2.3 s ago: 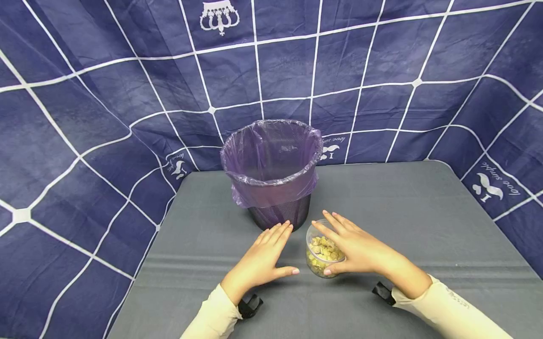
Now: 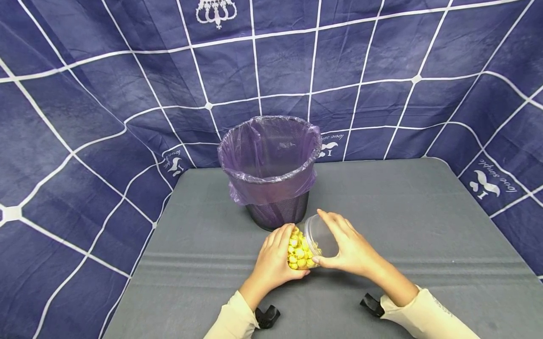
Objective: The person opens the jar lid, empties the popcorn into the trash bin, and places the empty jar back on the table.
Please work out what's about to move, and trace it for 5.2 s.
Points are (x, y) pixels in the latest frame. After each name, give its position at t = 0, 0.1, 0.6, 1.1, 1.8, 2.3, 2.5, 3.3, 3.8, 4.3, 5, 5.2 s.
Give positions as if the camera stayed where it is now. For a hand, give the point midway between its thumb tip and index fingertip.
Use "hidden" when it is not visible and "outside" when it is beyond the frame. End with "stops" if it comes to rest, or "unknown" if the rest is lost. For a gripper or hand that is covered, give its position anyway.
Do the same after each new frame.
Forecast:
clear round jar lid: (322, 236) (322, 237) (324, 240) (326, 242) (324, 246) (325, 242) (325, 242) (325, 243) (325, 244) (325, 243) (327, 249) (327, 250)
right hand: (314, 238) (313, 239) (315, 244) (316, 246) (316, 251) (316, 239) (316, 242) (318, 235) (313, 244) (318, 234) (316, 253) (318, 253)

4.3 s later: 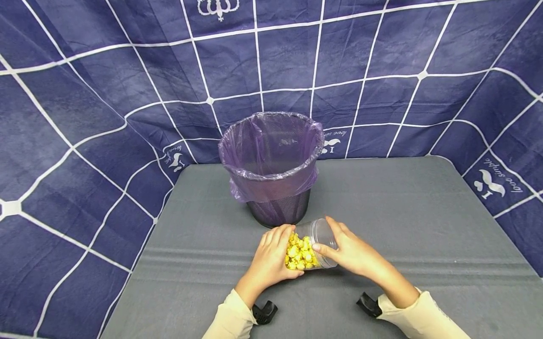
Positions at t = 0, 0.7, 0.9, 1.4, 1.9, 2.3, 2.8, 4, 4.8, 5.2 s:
clear plastic jar: (306, 247) (307, 251) (307, 252) (307, 251) (307, 252) (307, 251) (307, 249) (307, 249) (292, 243) (272, 220)
clear round jar lid: (326, 242) (328, 248) (328, 250) (327, 247) (329, 250) (347, 237) (365, 237) (372, 242) stops
yellow popcorn: (300, 252) (302, 257) (302, 257) (302, 256) (302, 257) (303, 256) (303, 254) (303, 253) (288, 248) (272, 224)
left hand: (296, 254) (298, 257) (298, 258) (298, 257) (297, 258) (295, 257) (295, 256) (295, 257) (279, 253) (258, 229)
right hand: (320, 233) (316, 252) (319, 252) (320, 238) (319, 253) (338, 237) (359, 238) (331, 155) (313, 140) (313, 140)

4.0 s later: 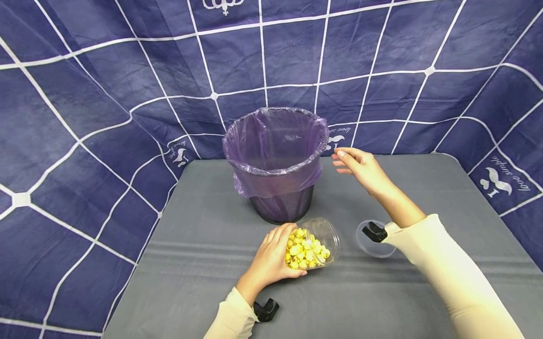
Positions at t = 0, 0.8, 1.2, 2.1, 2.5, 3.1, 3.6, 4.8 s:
clear plastic jar: (311, 245) (295, 239) (276, 215) (255, 106) (255, 101) (252, 104) (251, 107) (247, 97)
yellow popcorn: (305, 250) (291, 244) (275, 220) (248, 120) (249, 110) (255, 111) (257, 126) (282, 199)
left hand: (298, 252) (282, 248) (262, 224) (238, 115) (241, 103) (241, 103) (241, 94) (236, 90)
right hand: (335, 151) (318, 136) stops

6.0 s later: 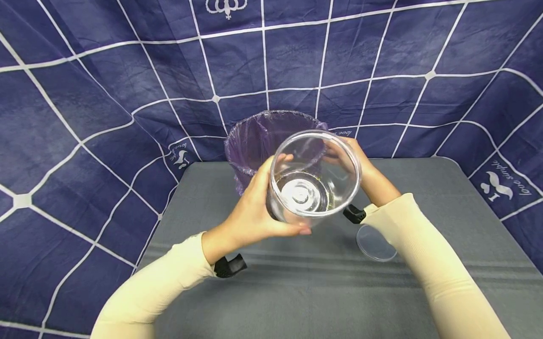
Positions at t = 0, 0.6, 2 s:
clear plastic jar: (311, 183) (314, 220) (310, 238)
left hand: (295, 191) (304, 229) (303, 247)

